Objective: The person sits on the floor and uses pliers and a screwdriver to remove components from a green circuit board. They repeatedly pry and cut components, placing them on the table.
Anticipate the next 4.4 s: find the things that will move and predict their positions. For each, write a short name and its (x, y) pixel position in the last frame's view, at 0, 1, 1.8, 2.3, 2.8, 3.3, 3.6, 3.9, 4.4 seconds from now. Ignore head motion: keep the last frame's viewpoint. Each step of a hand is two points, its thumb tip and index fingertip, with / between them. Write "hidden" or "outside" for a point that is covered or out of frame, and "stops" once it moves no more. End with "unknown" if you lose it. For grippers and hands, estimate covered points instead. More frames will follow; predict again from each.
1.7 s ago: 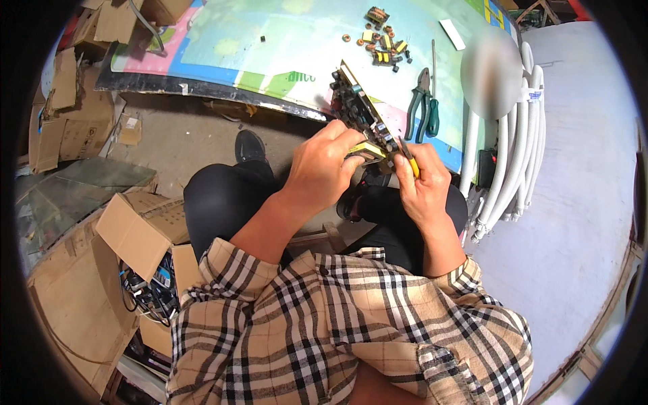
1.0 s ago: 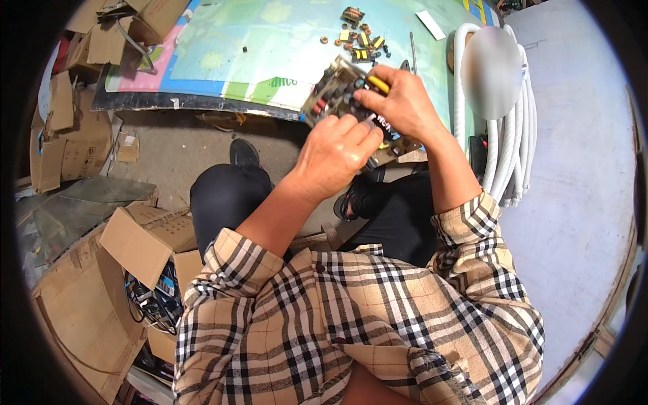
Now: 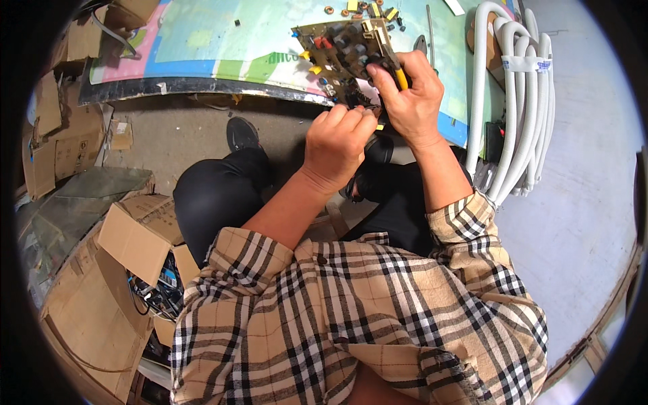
green and tan circuit board: (344, 59) (344, 58) (339, 51) (347, 48) (356, 49) (353, 47) (349, 43) (344, 45) (337, 50)
yellow-handled cutting pliers: (398, 72) (396, 60) (375, 52) (375, 38) (379, 36) (376, 35) (376, 41) (373, 44) (369, 51)
left hand: (364, 121)/(367, 124) (362, 119)/(370, 113) (329, 109)/(350, 104) (347, 103)/(352, 105) (340, 93)/(351, 90) (353, 102)/(347, 81) (372, 103)/(352, 85) (366, 97)/(334, 79) (361, 106)/(337, 83)
right hand: (373, 70)/(389, 66) (373, 58)/(389, 57) (352, 56)/(367, 52) (354, 42)/(365, 40) (357, 41)/(365, 40) (356, 37)/(368, 37) (358, 41)/(369, 41) (353, 47)/(365, 44) (351, 55)/(361, 50)

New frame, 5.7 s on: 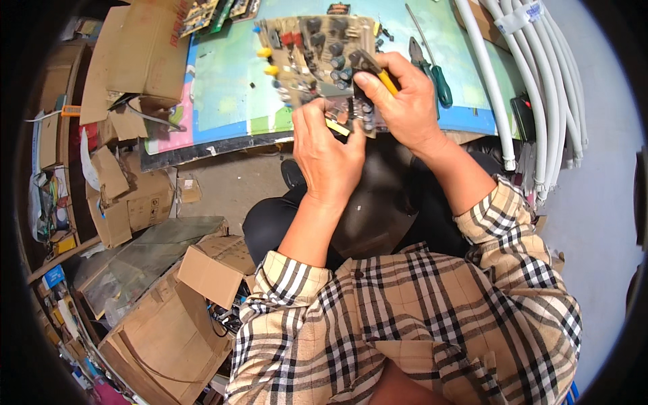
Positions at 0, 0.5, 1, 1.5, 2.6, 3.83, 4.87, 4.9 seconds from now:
green and tan circuit board: (319, 66) (337, 95) (333, 100) (331, 103) stops
yellow-handled cutting pliers: (382, 76) (378, 127) (372, 132) (353, 156) (347, 166) stops
left hand: (353, 124)/(329, 104) (336, 150)/(324, 126) (333, 153)/(318, 128) (330, 161)/(318, 139) (333, 167)/(322, 150) (338, 164)/(321, 148) stops
right hand: (358, 80)/(370, 71) (362, 121)/(363, 122) (360, 130)/(363, 136) (350, 160)/(356, 161) (346, 175)/(358, 182) (345, 167)/(357, 175) (348, 177)/(360, 181) (347, 178)/(359, 182)

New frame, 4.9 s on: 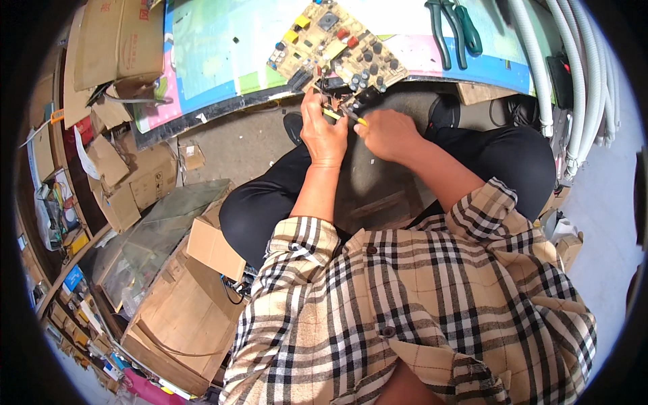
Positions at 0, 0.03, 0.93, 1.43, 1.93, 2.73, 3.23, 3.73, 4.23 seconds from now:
green and tan circuit board: (336, 54) (337, 53) (345, 57) (349, 60) (348, 60) (343, 55) (344, 58) (347, 62) (351, 63)
yellow-handled cutting pliers: (358, 119) (358, 121) (363, 123) (363, 127) (363, 130) (363, 118) (363, 125) (360, 132) (363, 132)
left hand: (342, 114)/(323, 97) (341, 114)/(323, 97) (345, 116)/(329, 103) (345, 119)/(334, 103) (345, 122)/(334, 102) (344, 112)/(328, 96) (345, 117)/(330, 101) (346, 124)/(332, 104) (344, 122)/(335, 103)
right hand: (357, 131)/(371, 134) (356, 132)/(370, 136) (370, 136)/(374, 151) (355, 127)/(365, 142) (353, 125)/(356, 141) (355, 125)/(366, 136) (355, 135)/(366, 147) (351, 131)/(363, 146) (348, 121)/(351, 136)

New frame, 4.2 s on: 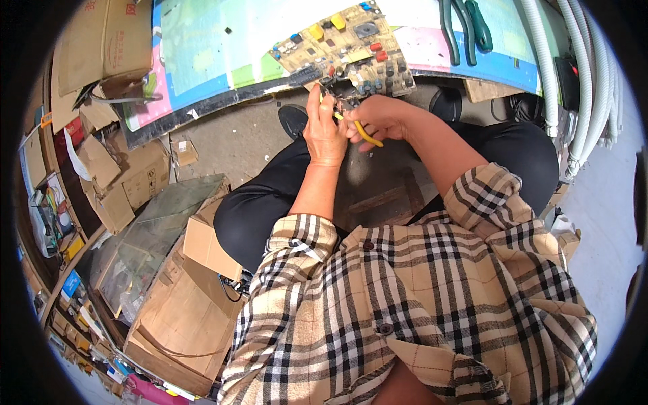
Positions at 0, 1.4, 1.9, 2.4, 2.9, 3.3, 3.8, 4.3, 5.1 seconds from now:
green and tan circuit board: (346, 55) (335, 44) (336, 43) (343, 42) (347, 47) (344, 41) (345, 42) (346, 44) (340, 44)
yellow-handled cutting pliers: (358, 125) (350, 104) (360, 95) (354, 93) (353, 100) (360, 107) (358, 109) (357, 104) (385, 78)
left hand: (338, 114)/(330, 96) (343, 104)/(323, 87) (342, 102)/(326, 86) (345, 97)/(328, 80) (341, 99)/(329, 81) (339, 97)/(324, 78) (339, 99)/(324, 79) (339, 100)/(325, 78) (334, 97)/(317, 82)
right hand: (343, 114)/(347, 129) (346, 108)/(354, 126) (362, 114)/(366, 112) (368, 100)/(369, 91) (358, 108)/(358, 114) (351, 110)/(352, 122) (348, 106)/(351, 121) (357, 114)/(360, 123) (356, 83)/(360, 84)

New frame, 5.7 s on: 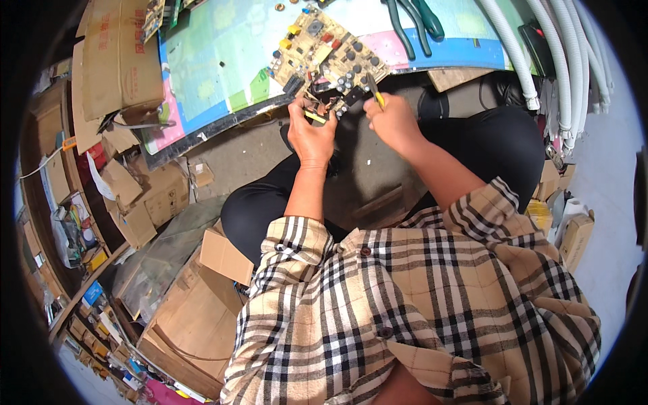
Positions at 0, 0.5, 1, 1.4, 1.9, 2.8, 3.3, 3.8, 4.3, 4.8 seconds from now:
green and tan circuit board: (327, 59) (336, 60) (348, 63) (350, 62) (349, 64) (340, 61) (325, 58) (331, 65) (327, 52) (268, 74)
yellow-handled cutting pliers: (378, 95) (361, 125) (362, 124) (363, 128) (357, 122) (361, 120) (351, 94) (339, 66) (342, 15) (318, 53)
left hand: (330, 111)/(308, 104) (342, 116)/(324, 108) (349, 120)/(333, 111) (349, 124)/(335, 111) (347, 124)/(333, 110) (345, 117)/(326, 109) (339, 116)/(318, 108) (345, 114)/(323, 105) (330, 98)/(305, 89) (247, 118)/(249, 88)
right hand: (366, 102)/(369, 110) (360, 136)/(374, 145) (364, 140)/(370, 150) (354, 125)/(362, 138) (352, 126)/(360, 138) (357, 128)/(377, 139) (369, 109)/(372, 99) (356, 93)/(354, 85) (363, 16)/(357, 11) (339, 58)/(336, 51)

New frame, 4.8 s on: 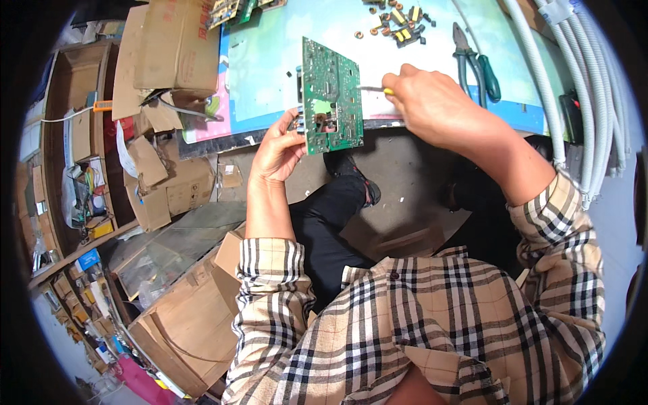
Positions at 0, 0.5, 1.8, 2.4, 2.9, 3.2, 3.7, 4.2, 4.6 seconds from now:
green and tan circuit board: (330, 97) (316, 119) (307, 120) (318, 113) (309, 119) stops
yellow-handled cutting pliers: (385, 90) (317, 134) (321, 126) (319, 144) (308, 155) (313, 157) (312, 153) (308, 156) (305, 153)
left hand: (304, 134)/(308, 106) (285, 157)/(299, 123) (283, 164)/(270, 126) (287, 134)/(273, 104) (287, 165)/(277, 124) (282, 165)/(272, 124) (286, 148)/(282, 116) (286, 160)/(269, 120) (291, 159)/(268, 115)
right hand: (403, 99)/(399, 92) (336, 127)/(335, 120) (330, 143)/(329, 120) (353, 160)/(360, 164) (336, 168)/(338, 174) (342, 163)/(347, 172) (341, 165)/(354, 178) (339, 164)/(356, 175) (343, 156)/(356, 165)

